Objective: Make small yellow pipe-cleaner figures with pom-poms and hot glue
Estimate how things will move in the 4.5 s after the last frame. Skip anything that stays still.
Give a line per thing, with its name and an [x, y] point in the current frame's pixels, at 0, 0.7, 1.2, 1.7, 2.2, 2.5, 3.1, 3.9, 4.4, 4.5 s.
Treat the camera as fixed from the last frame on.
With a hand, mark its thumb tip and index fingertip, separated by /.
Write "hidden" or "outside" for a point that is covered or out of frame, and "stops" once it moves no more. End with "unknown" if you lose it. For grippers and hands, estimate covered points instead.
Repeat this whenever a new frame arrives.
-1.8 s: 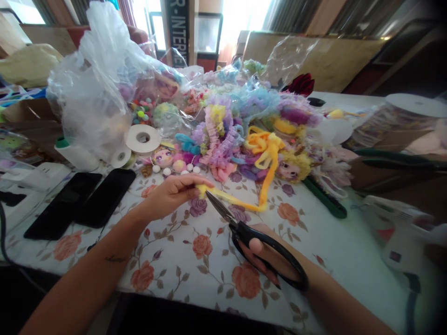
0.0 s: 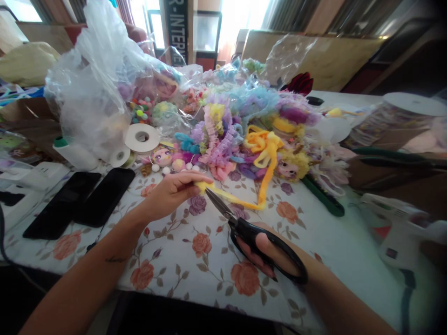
black-handled scissors: [245, 230] [246, 231] [246, 230] [248, 227] [240, 217] stops
yellow pipe cleaner with coiled end: [215, 190] [214, 189] [215, 189] [209, 181] stops
left hand: [202, 188]/[213, 182] [201, 185]/[210, 179] [203, 188]/[213, 182] [203, 185]/[208, 174] stops
right hand: [256, 235]/[257, 257] [258, 241]/[259, 257] [259, 239]/[259, 257] [252, 246]/[252, 247] [243, 226]/[252, 228] stops

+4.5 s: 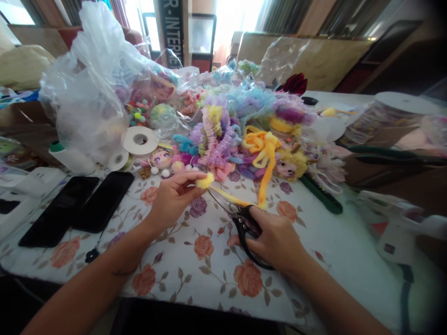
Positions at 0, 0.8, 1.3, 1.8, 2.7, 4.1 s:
black-handled scissors: [241, 218] [242, 220] [241, 217] [242, 217] [248, 227] [243, 230]
left hand: [207, 189]/[207, 177] [208, 190]/[210, 179] [207, 190]/[206, 179] [203, 184]/[200, 178] [202, 182]/[198, 175] [206, 187]/[203, 179]
right hand: [242, 227]/[254, 229] [238, 225]/[255, 233] [237, 218]/[251, 225] [237, 216]/[252, 224] [264, 231]/[257, 255] [251, 234]/[259, 264]

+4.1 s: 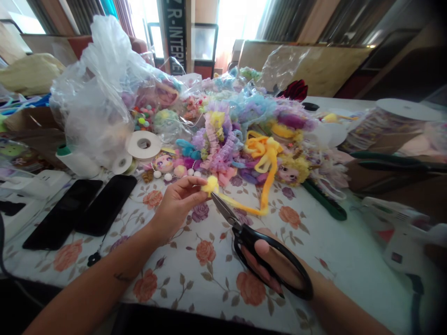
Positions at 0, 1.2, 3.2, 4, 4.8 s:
black-handled scissors: [247, 236] [225, 235] stops
yellow pipe cleaner with coiled end: [212, 186] [209, 190] [220, 198] [212, 190] [212, 191]
white hot glue gun: [411, 231] [411, 231] [409, 226] [271, 238] [262, 239]
left hand: [209, 192]/[205, 184] [206, 189]/[205, 184] [210, 200]/[212, 187] [204, 194]/[209, 183] [211, 201]/[213, 186]
right hand: [254, 240]/[262, 272] [222, 202]/[220, 202] [366, 236]/[400, 253] [242, 254]/[232, 243] [235, 245]/[232, 252]

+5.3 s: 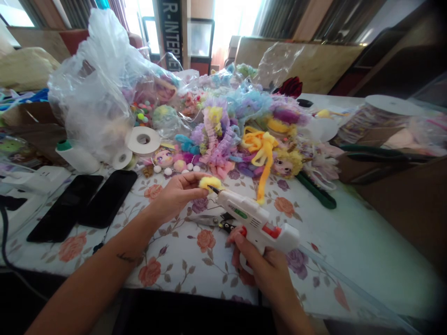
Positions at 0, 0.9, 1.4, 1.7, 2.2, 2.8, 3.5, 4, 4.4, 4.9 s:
yellow pipe cleaner with coiled end: [212, 182] [211, 180] [212, 180] [212, 180] [212, 181] [211, 178] [212, 183] [218, 187] [221, 193] [221, 198]
white hot glue gun: [258, 223] [258, 225] [261, 223] [258, 224] [258, 225] [258, 225] [437, 233] [416, 224] [397, 216] [397, 216]
left hand: [212, 191]/[213, 178] [208, 189]/[210, 175] [209, 190]/[211, 175] [209, 189]/[211, 175] [209, 189]/[212, 176] [208, 187]/[209, 175] [203, 183]/[203, 174] [211, 190]/[211, 179] [215, 201]/[216, 183] [218, 203]/[218, 192]
right hand: [234, 229]/[232, 242] [230, 232]/[231, 239] [232, 229]/[230, 238] [230, 230]/[231, 241] [231, 230]/[232, 244] [232, 229]/[229, 234] [370, 224]/[363, 228] unknown

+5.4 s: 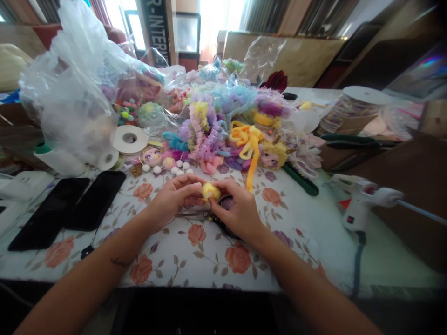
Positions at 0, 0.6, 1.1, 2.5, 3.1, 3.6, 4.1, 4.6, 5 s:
left hand: [203, 185]/[205, 184] [206, 191]/[206, 188] [207, 193]/[206, 190] [204, 185]/[207, 189] [208, 195]/[206, 190] [206, 193]/[205, 190] [205, 190]/[202, 189] [206, 191]/[204, 190] [203, 186]/[205, 190]
right hand: [212, 197]/[210, 189] [211, 197]/[206, 190] [210, 199]/[205, 191] [211, 199]/[208, 192] [210, 200]/[208, 194] [208, 200]/[205, 194] [212, 193]/[212, 190] [211, 193]/[209, 199] [212, 192]/[209, 197]

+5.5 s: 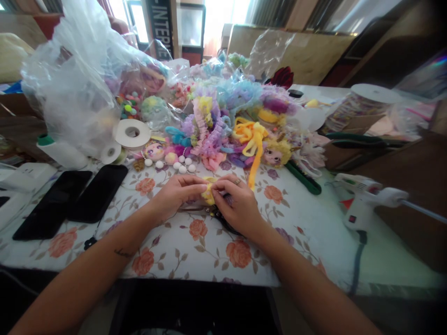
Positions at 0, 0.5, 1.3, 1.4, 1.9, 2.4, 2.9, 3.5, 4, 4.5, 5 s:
right hand: [216, 189]/[211, 192] [214, 191]/[212, 194] [212, 190]/[213, 194] [212, 190]/[213, 194] [208, 193]/[211, 177] [215, 190]/[211, 183] [215, 185]/[216, 190] [212, 187]/[216, 198] [214, 187]/[219, 198] [216, 186]/[217, 187] [215, 186]/[216, 187]

